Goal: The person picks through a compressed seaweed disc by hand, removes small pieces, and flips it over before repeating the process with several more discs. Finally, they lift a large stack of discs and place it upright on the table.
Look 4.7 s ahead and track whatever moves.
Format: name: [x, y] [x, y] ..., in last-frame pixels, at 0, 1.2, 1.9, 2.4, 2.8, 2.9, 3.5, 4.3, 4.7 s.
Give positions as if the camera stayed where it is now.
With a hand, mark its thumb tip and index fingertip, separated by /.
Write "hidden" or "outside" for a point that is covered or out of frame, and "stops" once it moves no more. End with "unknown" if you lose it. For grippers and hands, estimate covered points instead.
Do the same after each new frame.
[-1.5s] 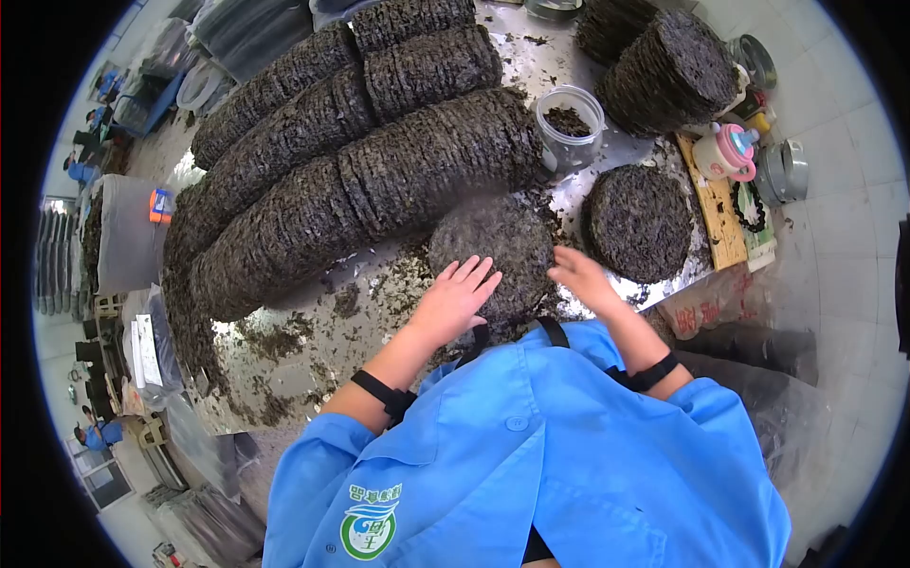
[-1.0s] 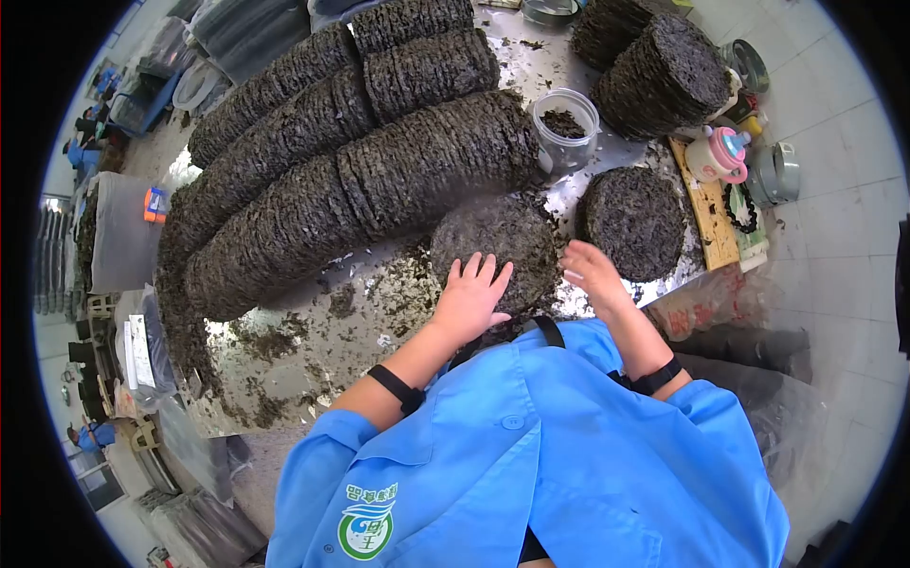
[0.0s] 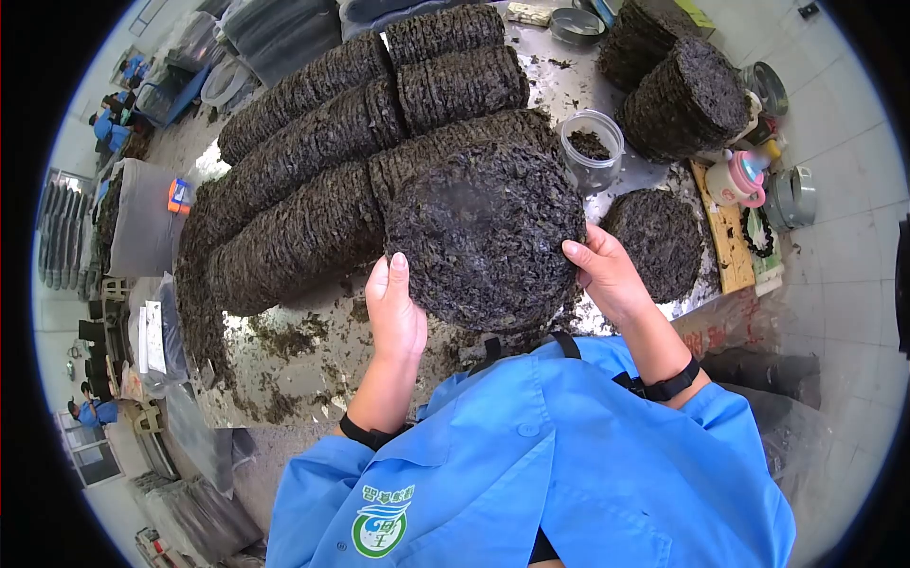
dark round seaweed disc: [486, 237] [662, 230] stops
dark round seaweed disc: [516, 271] [516, 271] [462, 235] [479, 243] [487, 241] [492, 241] [467, 184] [466, 197] [493, 209]
left hand: [396, 254]/[413, 240] [496, 329]/[514, 287] [404, 271]/[404, 251] [419, 278]/[426, 259] [427, 273]/[434, 255] [433, 271]/[439, 253] [441, 242]/[445, 225] [433, 252]/[436, 240] [456, 258]/[462, 242]
right hand: [559, 247]/[547, 230] [560, 281]/[571, 257] [537, 247]/[530, 235] [549, 249]/[547, 249] [558, 245]/[556, 245] [563, 242]/[562, 239] [562, 226]/[569, 193] [584, 138]/[583, 132] [572, 183]/[569, 167]

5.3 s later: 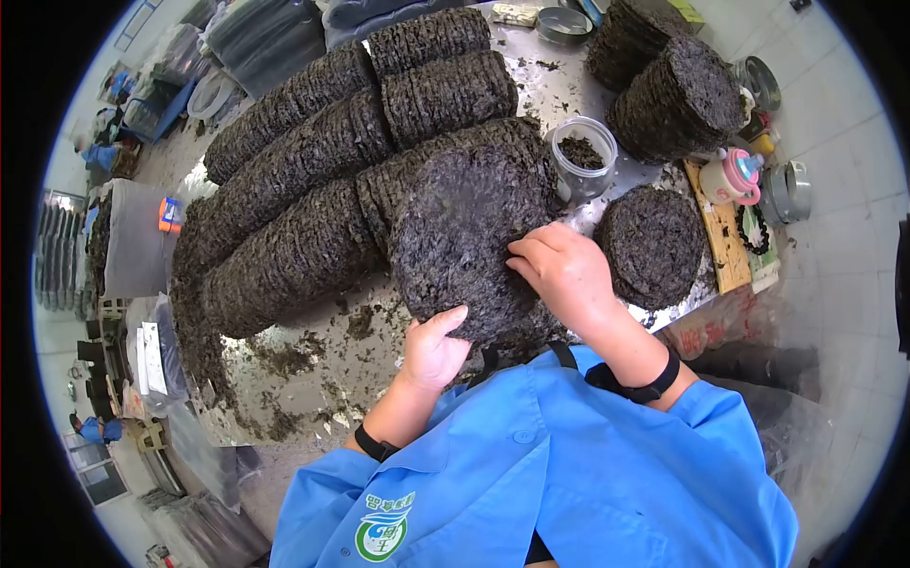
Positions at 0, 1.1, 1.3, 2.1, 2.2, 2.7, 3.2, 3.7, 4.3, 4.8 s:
dark round seaweed disc: [471, 241] [647, 225] [653, 247] [653, 247] [653, 247] [653, 247] [653, 247] [653, 247] hidden hidden
dark round seaweed disc: [513, 292] [513, 292] [513, 292] [504, 285] [475, 261] [480, 276] [503, 278] [516, 281] [658, 239] [658, 239]
dark round seaweed disc: hidden hidden hidden hidden [511, 294] [511, 294] [511, 294] [511, 294] [511, 294] [478, 254]
left hand: [462, 311]/[464, 264] [515, 342]/[505, 275] [492, 350]/[508, 303] [477, 331]/[494, 292] [453, 311]/[447, 283] [431, 301]/[434, 279] [451, 297]/[460, 279] [458, 305]/[467, 280] [493, 345]/[511, 300] [412, 283]/[417, 264]
right hand: [517, 265]/[519, 250] [700, 227]/[697, 213] [689, 252]/[702, 231] [554, 282]/[545, 274] [570, 261]/[553, 249] [542, 268]/[536, 248] [560, 269]/[555, 250] [576, 283]/[572, 259] [697, 261]/[705, 235] [559, 248]/[553, 229]

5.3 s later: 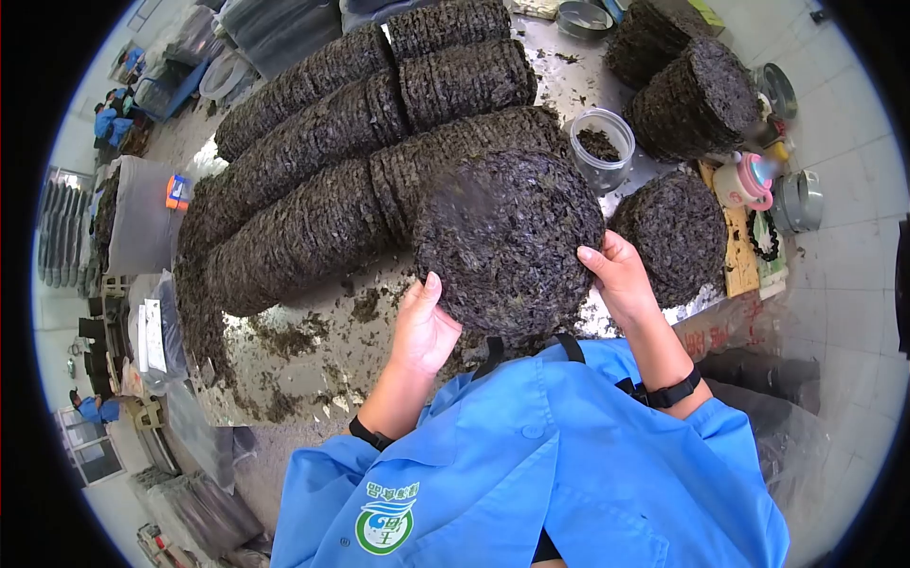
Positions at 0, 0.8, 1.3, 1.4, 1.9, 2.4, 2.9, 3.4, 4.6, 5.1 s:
dark round seaweed disc: [509, 243] [674, 229] [674, 229] [674, 229] [674, 229] [674, 229] hidden hidden hidden hidden
dark round seaweed disc: hidden [525, 271] [517, 267] [517, 264] [490, 237] [584, 223] [701, 215] stops
large stack of seaweed discs: [455, 153] [455, 153] [455, 153] [455, 153] [455, 153] [455, 153] [455, 153] [455, 155] [524, 299] [462, 367]
dark round seaweed disc: hidden hidden hidden hidden hidden hidden hidden hidden [505, 294] [476, 303]
left hand: [432, 274]/[451, 258] [497, 316]/[521, 275] [486, 353]/[504, 308] [480, 352]/[502, 307] [444, 280]/[439, 252] [474, 286]/[496, 254] [420, 221]/[393, 201] [410, 219]/[376, 199] [483, 284]/[512, 271] [407, 310]/[398, 295]
right hand: [578, 248]/[575, 240] [623, 261]/[626, 228] [588, 253]/[586, 224] [588, 254]/[588, 223] [575, 261]/[567, 223] [653, 249]/[657, 222] [567, 182]/[583, 143] [552, 181]/[577, 156] [532, 409]/[484, 380] [565, 363]/[493, 359]

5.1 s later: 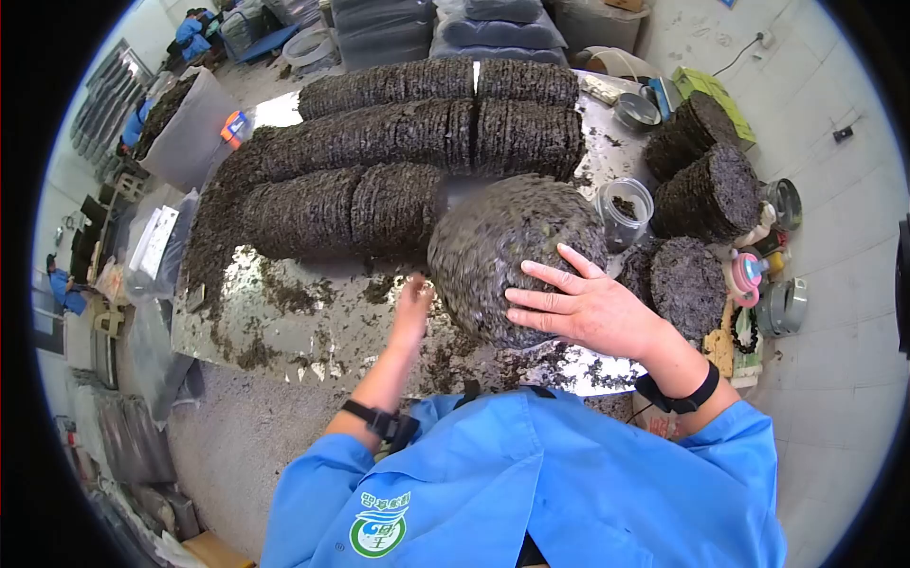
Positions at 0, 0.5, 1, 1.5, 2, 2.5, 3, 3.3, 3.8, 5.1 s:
large stack of seaweed discs: [515, 270] [593, 256] [620, 271] stops
dark round seaweed disc: [516, 261] [561, 266] [583, 249] [600, 250] [593, 191] [528, 162] [594, 238] [660, 229] [717, 280] [717, 280]
dark round seaweed disc: hidden hidden hidden hidden [637, 270] [637, 270] [637, 270] [637, 270] [637, 270] [633, 251]
left hand: [430, 289]/[423, 278] [549, 338]/[530, 260] [529, 339]/[542, 268] [527, 333]/[560, 262] [523, 222]/[526, 188] [456, 214]/[458, 192] [533, 260]/[525, 235] [597, 325]/[551, 225] [548, 352]/[574, 277] [575, 286]/[582, 238]
right hand: [563, 340]/[514, 310] [583, 303]/[593, 240] [623, 204]/[614, 177] [628, 207]/[615, 183] [660, 203]/[639, 181] [617, 230]/[621, 199] [638, 231]/[637, 209] [706, 244]/[709, 226] [661, 279]/[663, 254] [659, 219]/[647, 199]

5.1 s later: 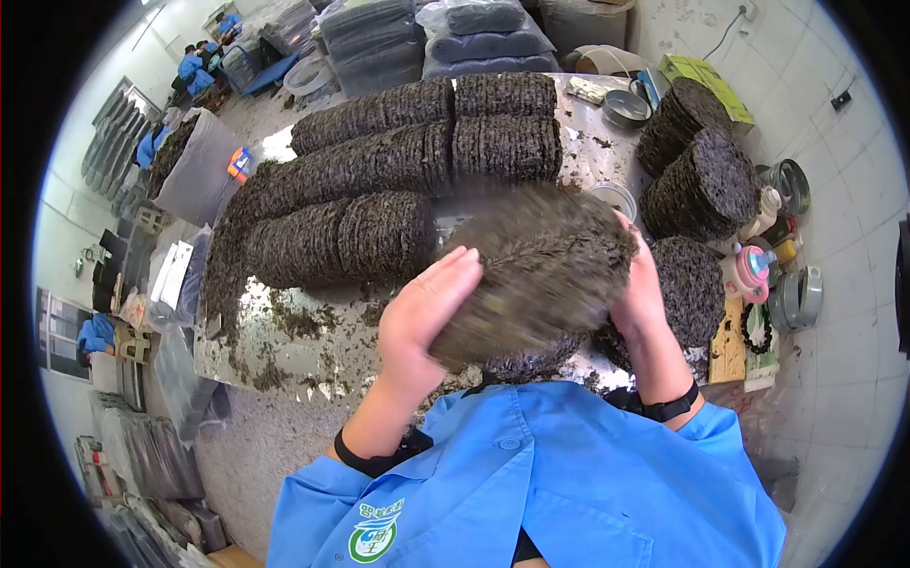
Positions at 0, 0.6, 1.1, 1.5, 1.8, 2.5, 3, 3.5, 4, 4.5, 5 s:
dark round seaweed disc: [529, 277] [523, 241] [681, 293] stops
dark round seaweed disc: hidden [520, 291] [520, 291] [452, 207] [510, 250] [559, 281] [520, 269] [516, 248] [590, 271] [471, 164] [484, 183]
left hand: [480, 316]/[481, 267] [494, 313]/[489, 263] [504, 374]/[525, 308] [448, 301]/[422, 249] [413, 264]/[443, 247] [510, 297]/[505, 262] [484, 285]/[480, 261] [460, 268]/[453, 242] [545, 301]/[577, 281] [418, 224]/[402, 195] [429, 223]/[417, 203]
right hand: [601, 230]/[591, 208] [625, 241]/[606, 204] [730, 300]/[752, 278] [570, 276]/[580, 228] [578, 262]/[577, 229] [626, 296]/[638, 258] [550, 269]/[551, 262] [639, 215]/[631, 199] [617, 249]/[590, 234] [630, 203]/[606, 188] [616, 166]/[615, 152]

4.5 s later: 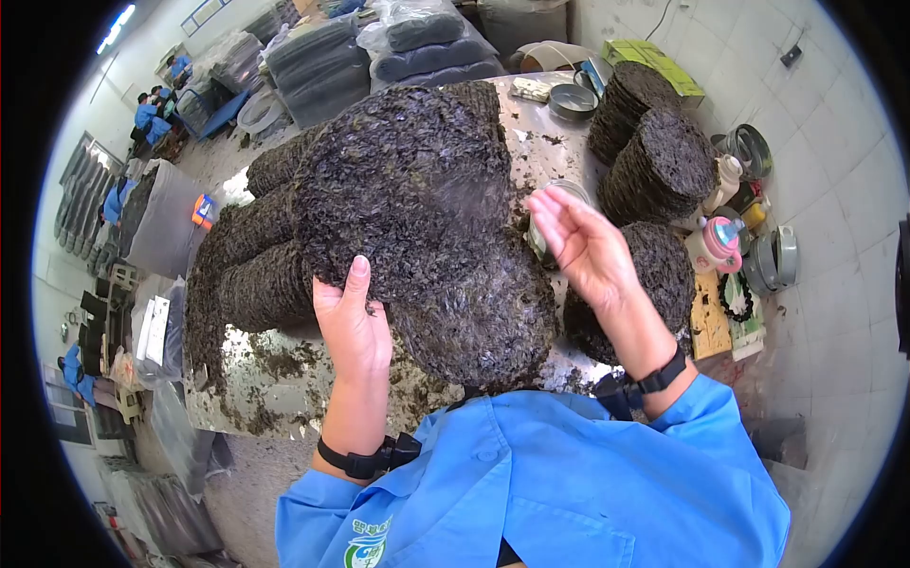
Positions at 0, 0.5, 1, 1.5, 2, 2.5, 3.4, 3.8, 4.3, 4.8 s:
dark round seaweed disc: [402, 193] [421, 208] [635, 285] [635, 285] [635, 285] [635, 285] hidden hidden hidden hidden
dark round seaweed disc: [472, 305] [472, 305] [472, 305] [472, 305] [429, 265] [485, 272] [629, 280] [629, 280] hidden hidden
dark round seaweed disc: hidden hidden hidden hidden [461, 306] [444, 290] [414, 259] [474, 274] [633, 278] [633, 278]
left hand: [359, 261]/[342, 234] [371, 257]/[359, 239] [474, 385]/[477, 318] [484, 384]/[475, 317] [412, 343]/[395, 290] [404, 316]/[419, 292] [381, 326]/[366, 301] [375, 305]/[396, 286] [470, 377]/[471, 313] [475, 383]/[471, 319]
right hand: [574, 201]/[547, 190] [556, 166]/[556, 151] [694, 266]/[710, 234] [539, 296]/[538, 263] [534, 280]/[518, 259] [562, 283]/[561, 260] [526, 307]/[523, 269] [547, 283]/[543, 252] [704, 276]/[728, 246] [537, 322]/[542, 281]

